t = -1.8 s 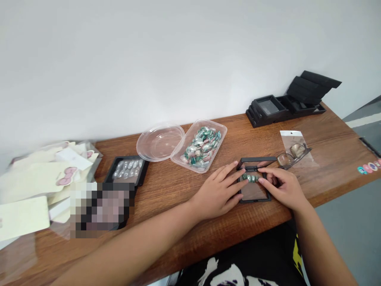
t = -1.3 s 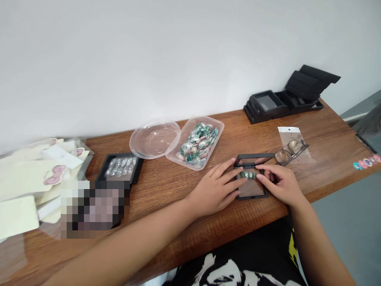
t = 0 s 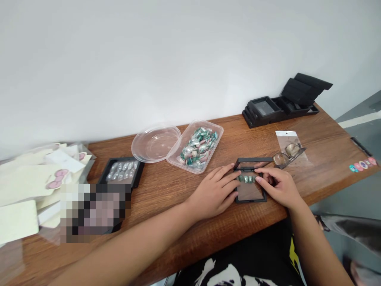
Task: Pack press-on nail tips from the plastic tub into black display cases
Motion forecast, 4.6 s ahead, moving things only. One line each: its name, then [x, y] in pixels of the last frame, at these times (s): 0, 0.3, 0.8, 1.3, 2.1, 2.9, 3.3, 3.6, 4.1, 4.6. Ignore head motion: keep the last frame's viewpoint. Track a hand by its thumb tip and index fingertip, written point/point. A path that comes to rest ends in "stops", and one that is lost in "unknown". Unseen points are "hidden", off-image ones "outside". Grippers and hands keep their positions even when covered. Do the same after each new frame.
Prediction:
small green nail tip: hidden hidden hidden hidden [202, 137] [186, 124] hidden [277, 177] [260, 185] [261, 180]
left hand: [237, 193]/[241, 185] [237, 194]/[244, 182] [240, 198]/[246, 180] [241, 199]/[248, 180] [243, 199]/[247, 182] stops
right hand: [257, 177]/[254, 173] [257, 177]/[254, 173] [265, 177]/[261, 175] [237, 138]/[235, 134] [206, 135]/[202, 137] [185, 128]/[200, 132] unknown

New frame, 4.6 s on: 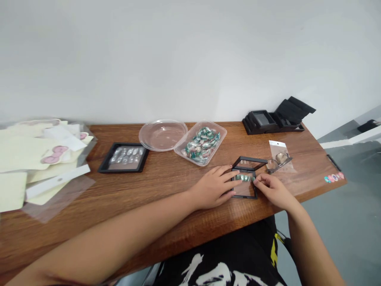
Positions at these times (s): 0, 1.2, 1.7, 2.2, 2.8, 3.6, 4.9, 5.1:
right hand: [252, 181]/[256, 188] [253, 181]/[259, 188] [254, 181]/[252, 176] [253, 183]/[252, 178] [257, 180]/[256, 179] [198, 152]/[194, 153] [200, 140]/[194, 137] [195, 135]/[193, 135]

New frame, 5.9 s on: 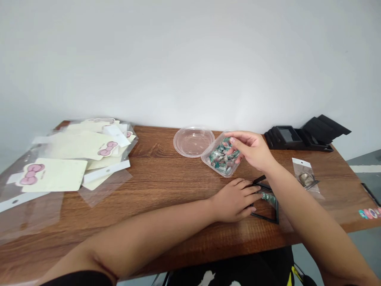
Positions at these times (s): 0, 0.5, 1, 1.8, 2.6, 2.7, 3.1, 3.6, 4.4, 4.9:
long green nail tip: [229, 141] [237, 142] [273, 158] [263, 160] [272, 161] [289, 155] [312, 174] [291, 225] [264, 213] [261, 216]
left hand: [256, 210]/[262, 195] [257, 210]/[263, 195] [263, 199]/[259, 196] [272, 175]/[260, 178] [267, 186]/[252, 194] [260, 179]/[250, 185] [222, 149]/[217, 153] [258, 216]/[261, 206] [258, 219]/[254, 216] [259, 219]/[255, 216]
right hand: [228, 140]/[223, 136] [239, 140]/[235, 138] [277, 156]/[272, 152] [266, 159]/[260, 155] [274, 159]/[272, 156] [285, 156]/[284, 153] [300, 174]/[307, 166] [294, 227]/[295, 221] [272, 217]/[265, 211] [270, 221]/[262, 213]

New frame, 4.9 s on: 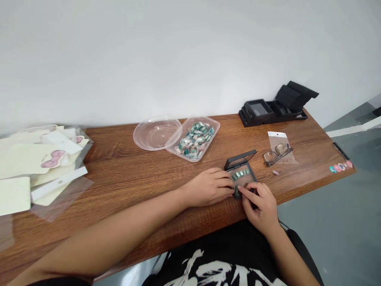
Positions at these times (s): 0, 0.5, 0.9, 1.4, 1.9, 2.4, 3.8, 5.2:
long green nail tip: [237, 191] [236, 185] [237, 183] [239, 184] [240, 187] stops
green nail tip: hidden hidden hidden hidden hidden hidden [180, 147] [171, 126]
left hand: [233, 195]/[232, 193] [230, 194]/[233, 194] [231, 195]/[232, 193] [232, 199]/[232, 194] [232, 211]/[231, 198] [230, 207]/[221, 200] [228, 200]/[224, 198] [227, 199]/[226, 197]
right hand: [246, 194]/[237, 188] [241, 189]/[239, 186] [239, 186]/[240, 186] [240, 187]/[241, 187] [270, 166]/[268, 161] [187, 151]/[182, 151] [184, 145]/[181, 149] [171, 129]/[168, 123]

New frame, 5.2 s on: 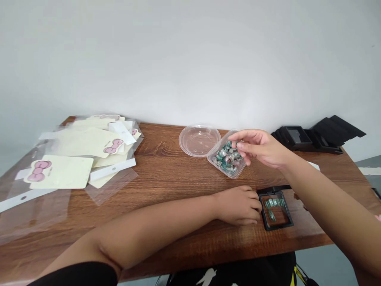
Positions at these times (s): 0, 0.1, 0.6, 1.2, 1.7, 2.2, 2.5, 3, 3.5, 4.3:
green nail tip: [234, 145] [246, 144] [297, 218] [277, 281] [282, 280] [275, 270] [272, 265] [267, 258] [270, 248] [275, 214]
left hand: [257, 225]/[255, 221] [257, 224]/[255, 221] [258, 224]/[257, 222] outside/[291, 281] outside/[287, 275] outside/[283, 278] [269, 271]/[271, 262] [267, 252]/[272, 253] [267, 260]/[279, 229] [264, 245]/[273, 219]
right hand: [235, 149]/[230, 141] [245, 149]/[239, 141] [300, 214]/[298, 216] [278, 277]/[267, 270] [280, 278]/[271, 271] [275, 269]/[262, 264] [271, 260]/[259, 265] [262, 253]/[257, 261] [275, 249]/[263, 247] [278, 217]/[279, 229]

